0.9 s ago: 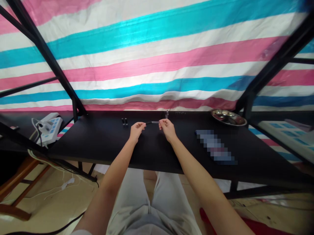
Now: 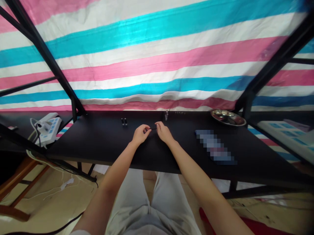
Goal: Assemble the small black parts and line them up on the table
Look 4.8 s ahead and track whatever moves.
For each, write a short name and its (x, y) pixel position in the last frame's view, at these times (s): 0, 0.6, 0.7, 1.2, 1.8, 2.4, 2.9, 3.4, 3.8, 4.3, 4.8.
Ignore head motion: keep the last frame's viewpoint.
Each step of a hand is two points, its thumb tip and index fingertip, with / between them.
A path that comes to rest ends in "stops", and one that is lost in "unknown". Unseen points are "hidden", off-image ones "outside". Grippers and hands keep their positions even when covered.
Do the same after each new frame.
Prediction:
black pen part with thin refill: (148, 129) (143, 115) (136, 115) (129, 120) stops
gray pen barrel: (154, 129) (145, 118) (138, 119) (130, 124) stops
left hand: (150, 130)/(151, 128) (143, 115)/(143, 115) (137, 115)/(137, 114) (130, 119)/(129, 119) (129, 119)/(128, 119) (138, 117)/(140, 112) (160, 122)/(164, 112) (159, 120)/(158, 120) (149, 125)/(149, 124) stops
right hand: (157, 125)/(154, 124) (158, 123)/(155, 122) (157, 124)/(155, 123) (156, 125)/(154, 123) (157, 125)/(154, 124) (159, 124)/(157, 123) (165, 125)/(164, 122) (164, 125)/(166, 121) (160, 124)/(164, 120) (160, 122)/(164, 119) (160, 125)/(160, 122)

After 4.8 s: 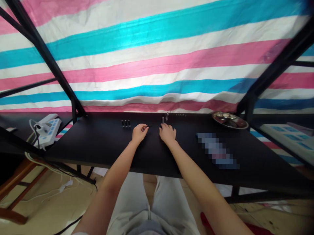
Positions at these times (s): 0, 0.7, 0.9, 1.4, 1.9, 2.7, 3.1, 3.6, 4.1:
black pen part with thin refill: (145, 129) (144, 127) (145, 126) (146, 126) (149, 127) (134, 121) stops
gray pen barrel: (163, 120) (159, 122) (157, 123) (157, 124) (155, 127) (135, 125) stops
left hand: (148, 128)/(147, 127) (147, 126)/(147, 125) (147, 126)/(147, 125) (148, 126)/(148, 125) (152, 128)/(151, 126) (134, 120)/(135, 119) (133, 122)/(134, 121) stops
right hand: (161, 128)/(161, 124) (165, 121)/(163, 121) (163, 121)/(161, 122) (161, 122)/(160, 123) (159, 126)/(156, 123) stops

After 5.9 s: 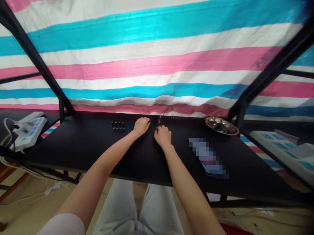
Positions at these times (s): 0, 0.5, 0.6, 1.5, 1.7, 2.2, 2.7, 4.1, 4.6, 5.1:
black pen part with thin refill: (150, 121) (135, 129) (134, 130) (135, 130) (135, 131) (135, 130) (135, 130) (137, 133) (139, 132) (134, 122)
gray pen barrel: (159, 121) (159, 121) (159, 121) (156, 122) (155, 122) (148, 125) (147, 127) (145, 132) (144, 132) (135, 126)
left hand: (150, 123)/(150, 122) (137, 129)/(137, 127) (136, 129)/(136, 127) (136, 131)/(136, 129) (136, 132)/(136, 130) (137, 131)/(137, 129) (136, 131)/(137, 128) (141, 134)/(141, 133) (140, 134)/(141, 131) (133, 124)/(134, 122)
right hand: (156, 130)/(156, 129) (152, 127)/(156, 124) (152, 127)/(156, 123) (154, 127)/(153, 126) (153, 127)/(151, 127) (152, 128)/(150, 127) (153, 127)/(151, 127) (149, 130)/(146, 128) stops

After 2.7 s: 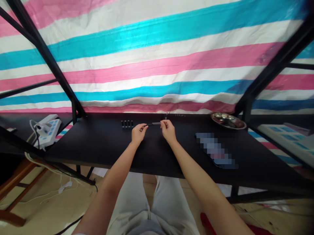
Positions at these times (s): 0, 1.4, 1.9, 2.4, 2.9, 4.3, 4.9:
black pen part with thin refill: (145, 127) (147, 129) (148, 128) (143, 120) (137, 122) hidden (135, 122)
gray pen barrel: (156, 123) (154, 128) (154, 128) (145, 123) (137, 126) stops
left hand: (147, 126)/(147, 125) (152, 130)/(150, 128) (151, 129)/(151, 127) (143, 120)/(144, 119) (137, 123)/(136, 121) (146, 117)/(147, 113) (161, 122)/(165, 113)
right hand: (162, 122)/(161, 123) (159, 125)/(155, 124) (157, 126)/(154, 124) (159, 124)/(156, 123) (159, 124)/(156, 124) (160, 125)/(158, 124) (164, 127)/(166, 122)

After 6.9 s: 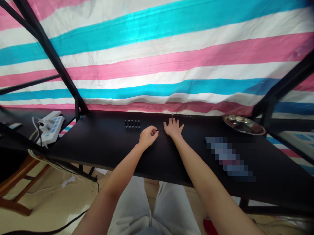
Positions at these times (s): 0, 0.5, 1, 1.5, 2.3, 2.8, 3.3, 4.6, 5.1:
black pen part with thin refill: (155, 133) (155, 132) (153, 129) (154, 129) (155, 130) (156, 131) (159, 126) (143, 123) (143, 123)
gray pen barrel: (173, 117) (180, 118) (169, 125) (167, 126) (163, 128) (163, 131) (164, 129) (143, 127) (143, 127)
left hand: (157, 133)/(157, 131) (157, 132)/(157, 131) (155, 129)/(154, 128) (156, 129)/(156, 128) (158, 130)/(157, 129) (159, 132)/(159, 130) (160, 127)/(160, 127) (144, 122)/(143, 121) (161, 136)/(165, 131)
right hand: (165, 122)/(170, 119) (178, 121)/(177, 118) (177, 122)/(176, 124) (174, 123)/(173, 125) (169, 125)/(168, 127) (167, 129)/(163, 126) (168, 128)/(165, 124) (167, 127)/(163, 125) (165, 132)/(161, 130)

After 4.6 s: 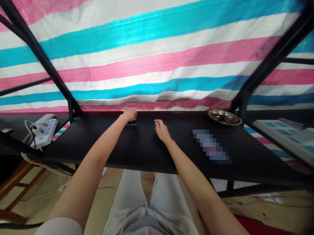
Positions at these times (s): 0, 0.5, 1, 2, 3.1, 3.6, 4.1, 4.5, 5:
black pen part with thin refill: (135, 121) (135, 120) (135, 120) (135, 120) (136, 120) (142, 125) stops
gray pen barrel: (135, 124) (135, 124) (135, 124) (135, 124) (136, 123) (148, 124) stops
left hand: (136, 119)/(135, 118) (151, 131)/(155, 126) (150, 136)/(154, 132) (149, 135)/(152, 133) (131, 121)/(133, 125) (143, 125)/(142, 124) stops
right hand: (156, 123)/(153, 121) (155, 127)/(152, 126) (154, 131)/(152, 126) (154, 130)/(152, 126) (137, 125)/(137, 125) (151, 123)/(150, 121) (151, 121)/(151, 130) stops

